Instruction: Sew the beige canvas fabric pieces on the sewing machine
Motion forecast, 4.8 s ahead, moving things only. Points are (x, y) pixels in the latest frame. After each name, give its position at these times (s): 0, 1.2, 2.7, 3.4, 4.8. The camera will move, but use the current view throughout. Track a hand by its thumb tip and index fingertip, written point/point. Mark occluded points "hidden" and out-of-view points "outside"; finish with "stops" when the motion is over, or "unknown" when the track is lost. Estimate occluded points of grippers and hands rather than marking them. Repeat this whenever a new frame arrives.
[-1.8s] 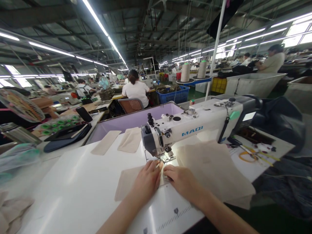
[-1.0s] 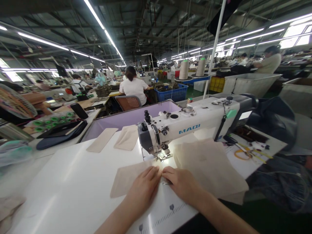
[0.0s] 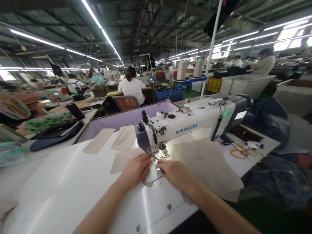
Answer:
beige canvas fabric piece: (128, 160) (123, 167) (158, 201) (153, 179) (130, 148)
small metal thread snips: (160, 171) (160, 170) (163, 181) (160, 172) (195, 189)
left hand: (150, 164)/(156, 162) (148, 164)/(152, 157) (155, 177)/(159, 170) (154, 175)/(156, 174) (167, 189)/(168, 194)
right hand: (162, 170)/(157, 172) (162, 170)/(158, 172) (163, 181)/(158, 177) (161, 173)/(158, 173) (196, 193)/(194, 196)

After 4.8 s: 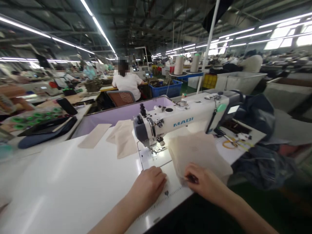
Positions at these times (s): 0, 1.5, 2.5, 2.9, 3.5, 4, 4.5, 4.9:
beige canvas fabric piece: (197, 156) (147, 190) (141, 180) (141, 181) (141, 181) (142, 180) (141, 181) (145, 183)
small metal thread snips: (191, 178) (177, 216) (169, 173) stops
left hand: (165, 178)/(166, 183) (122, 222)/(133, 209) (119, 185)/(121, 191) (121, 183)/(122, 191) unknown
right hand: (191, 182)/(189, 183) (178, 221)/(170, 207) (163, 172)/(165, 172) (162, 171)/(166, 179) stops

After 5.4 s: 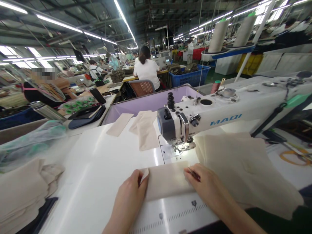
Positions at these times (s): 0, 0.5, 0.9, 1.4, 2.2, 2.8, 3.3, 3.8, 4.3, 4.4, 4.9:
beige canvas fabric piece: (167, 180) (168, 177) (164, 159) (167, 154) (167, 154) (167, 154) (164, 145) (160, 140) (150, 170) stops
small metal thread snips: (195, 175) (189, 180) (184, 180) (180, 175) (180, 174) (185, 179) (180, 167) (182, 168) (187, 168) (187, 173) (187, 178)
left hand: (144, 174)/(143, 184) (152, 177)/(157, 174) (172, 159)/(167, 146) (173, 153)/(173, 143) (172, 153)/(173, 143) (176, 175)/(184, 169) (173, 164)/(180, 161) (170, 155)/(176, 150) (178, 171)/(178, 164) (179, 176)/(181, 167) (177, 179)/(185, 169)
right hand: (187, 171)/(190, 181) (191, 178)/(187, 179) (186, 178)/(182, 178) (184, 175)/(178, 171) (183, 175)/(180, 172) (186, 178)/(179, 170) (182, 166)/(176, 162) (185, 168)/(178, 164) (189, 169)/(180, 159) (189, 174)/(180, 166) (189, 177)/(182, 173)

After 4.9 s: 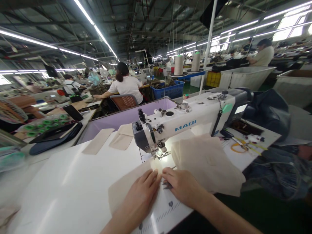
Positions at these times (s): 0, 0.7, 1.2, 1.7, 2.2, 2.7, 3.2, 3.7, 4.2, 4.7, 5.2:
beige canvas fabric piece: (131, 185) (128, 169) (126, 165) (125, 166) (148, 179) (148, 182) (148, 182) (130, 191) (128, 182) stops
small metal thread snips: (166, 185) (161, 171) (162, 174) (163, 174) (175, 167) (168, 167) (167, 168) (168, 184) (162, 175) (162, 174) (165, 180)
left hand: (157, 187)/(164, 176) (153, 172)/(158, 165) (151, 165)/(156, 158) (150, 163)/(154, 159) (132, 173)/(130, 178) (131, 177)/(127, 183) (133, 178)/(126, 183) (163, 180)/(165, 167) (157, 170)/(159, 161) (158, 171)/(159, 162) (158, 180)/(162, 169)
right hand: (168, 183)/(162, 181) (163, 170)/(158, 170) (164, 174)/(159, 172) (165, 174)/(159, 171) (170, 166)/(166, 164) (165, 177)/(161, 158) (166, 180)/(162, 158) (168, 181)/(165, 184) (163, 174)/(158, 176) (164, 174)/(158, 175) (166, 178)/(160, 179)

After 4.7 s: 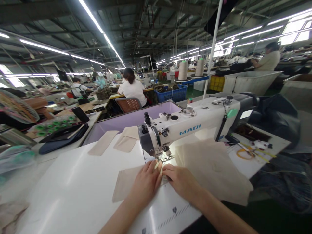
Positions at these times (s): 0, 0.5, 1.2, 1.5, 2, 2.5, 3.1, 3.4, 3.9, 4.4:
beige canvas fabric piece: (133, 183) (134, 182) (134, 166) (132, 162) (146, 170) (163, 201) (159, 184) (158, 180) (147, 164) (133, 148)
small metal thread snips: (166, 178) (169, 184) (165, 173) (165, 175) (167, 173) (171, 189) (166, 175) (166, 175) (203, 188) (207, 190)
left hand: (162, 174)/(163, 165) (161, 184)/(166, 172) (158, 173)/(163, 169) (156, 169)/(161, 163) (157, 173)/(159, 170) (160, 186)/(166, 178) (157, 174)/(160, 169) (158, 177)/(160, 169) (154, 179)/(155, 164) (176, 187)/(183, 176)
right hand: (167, 178)/(162, 179) (169, 182)/(164, 182) (166, 172)/(161, 175) (167, 174)/(162, 176) (170, 175)/(162, 174) (174, 187)/(167, 187) (167, 174)/(162, 176) (167, 174)/(162, 176) (200, 192)/(199, 189) (208, 192)/(201, 195)

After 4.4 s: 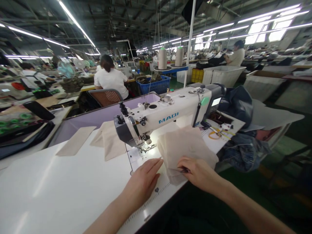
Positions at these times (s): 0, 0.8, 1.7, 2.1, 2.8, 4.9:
beige canvas fabric piece: (185, 151) (137, 185) (133, 186) (123, 202) (125, 187) (126, 187)
small metal thread snips: (184, 170) (169, 197) (151, 218) (158, 189) (158, 166) (151, 172)
left hand: (157, 173)/(164, 162) (108, 213)/(119, 204) (120, 215)/(117, 182) (130, 230)/(138, 226) (104, 200)/(107, 205) (108, 195)/(107, 203)
right hand: (185, 171)/(179, 174) (169, 198)/(161, 201) (150, 209)/(149, 209) (146, 220)/(143, 190) (151, 171)/(152, 168) (149, 172)/(147, 175)

